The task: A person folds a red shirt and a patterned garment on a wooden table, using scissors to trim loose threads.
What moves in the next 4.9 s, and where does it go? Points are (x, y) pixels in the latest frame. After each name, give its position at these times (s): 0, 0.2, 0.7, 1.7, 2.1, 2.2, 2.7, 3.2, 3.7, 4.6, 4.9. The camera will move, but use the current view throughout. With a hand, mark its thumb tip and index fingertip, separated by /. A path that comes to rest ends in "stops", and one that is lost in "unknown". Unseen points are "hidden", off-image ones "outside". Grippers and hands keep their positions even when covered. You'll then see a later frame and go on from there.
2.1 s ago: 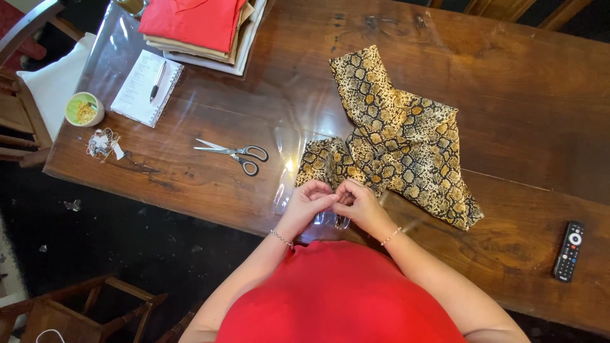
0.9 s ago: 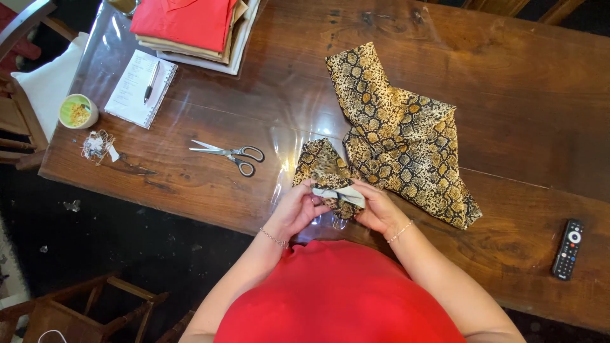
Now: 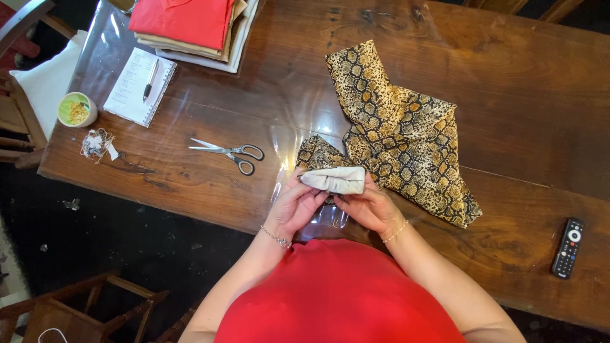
black-handled scissors: (228, 151) (228, 151) (228, 151) (228, 151) (229, 154) (230, 154) (231, 154) (283, 212) (276, 209) (223, 151) (230, 137)
left hand: (314, 186)/(307, 173) (306, 182)/(293, 169) (298, 176)/(303, 153) (299, 185)/(294, 176) (275, 192)/(277, 189) (273, 193)/(275, 191) (270, 192)/(272, 190) (267, 182)/(268, 183) (266, 182)/(266, 182) (133, 158)/(132, 161) (110, 148)/(112, 150)
right hand: (353, 195)/(354, 167) (355, 192)/(358, 157) (364, 177)/(359, 155) (306, 158)/(303, 149) (245, 167)/(245, 154) (247, 170)/(244, 151) (244, 161)/(241, 150) (287, 225)/(294, 232) (270, 215)/(282, 229) (233, 172)/(246, 158) (254, 150)/(251, 142)

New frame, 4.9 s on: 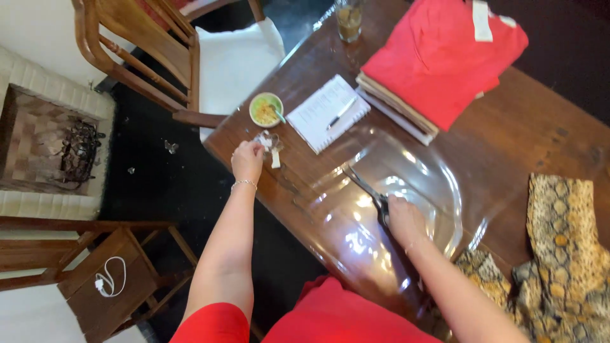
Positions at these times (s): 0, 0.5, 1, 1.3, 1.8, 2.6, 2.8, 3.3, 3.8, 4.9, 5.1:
left hand: (262, 150)/(262, 151) (260, 147)/(257, 149) (266, 159)/(265, 154) (339, 230)/(344, 223) (353, 289)/(345, 247) (358, 300)/(354, 255) (358, 298)/(355, 254) stops
right hand: (389, 217)/(392, 209) (385, 228)/(390, 202) (405, 277)/(396, 260) outside outside outside outside outside outside outside outside

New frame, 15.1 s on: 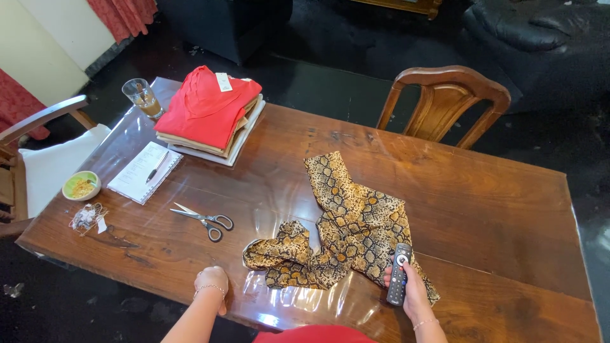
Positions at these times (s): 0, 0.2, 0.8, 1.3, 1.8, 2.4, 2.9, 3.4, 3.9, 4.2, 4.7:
black remote control: (398, 274) (399, 274) (400, 274) (397, 277) (397, 276) (397, 276) (396, 277) (396, 275) (396, 278) (398, 281) (403, 292)
left hand: (225, 315)/(212, 276) (226, 315)/(213, 275) (227, 315)/(213, 274) (228, 315)/(213, 274) (228, 316)/(213, 273) (227, 315)/(214, 275) (226, 315)/(213, 275) (228, 315)/(214, 274) (226, 316)/(215, 277) (225, 316)/(215, 281) (271, 245)/(269, 246)
right hand: (405, 262)/(392, 258) (406, 262)/(392, 258) (403, 260)/(392, 259) (397, 262)/(388, 263) (398, 262)/(389, 262) (398, 262)/(389, 262) (398, 262)/(390, 262) (398, 262)/(390, 261) (398, 264)/(392, 266) (401, 266)/(393, 266) (406, 277)/(401, 278)

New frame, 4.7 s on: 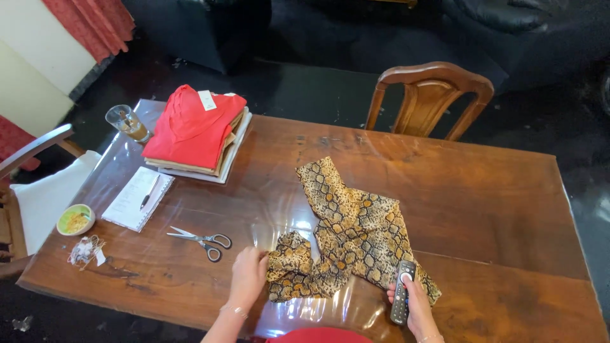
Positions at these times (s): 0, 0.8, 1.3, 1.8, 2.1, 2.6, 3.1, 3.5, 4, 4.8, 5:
snake-print garment: (345, 236) (347, 237) (347, 237) (349, 236) (353, 236) stops
black remote control: (403, 292) (399, 299) (394, 294) (397, 295) (398, 295) (396, 296) (397, 296) (398, 296) (381, 280) (353, 269) (359, 267)
left hand: (268, 259)/(266, 260) (299, 266)/(307, 266) (260, 246)/(273, 230) (298, 256)/(303, 228) (330, 300)/(339, 270) (320, 311)/(336, 276) (316, 272)/(315, 257) (308, 263)/(304, 263) (314, 249)/(311, 256) (292, 247)/(289, 250) (311, 272)/(317, 244)
right hand: (404, 276)/(399, 277) (405, 286)/(393, 284) (401, 281)/(390, 279) (403, 282)/(392, 279) (404, 282)/(394, 280) (399, 280)/(391, 279) (396, 280)/(391, 277) (397, 281)/(392, 277) (368, 270)/(367, 263) (337, 277)/(340, 252) (343, 275)/(345, 248)

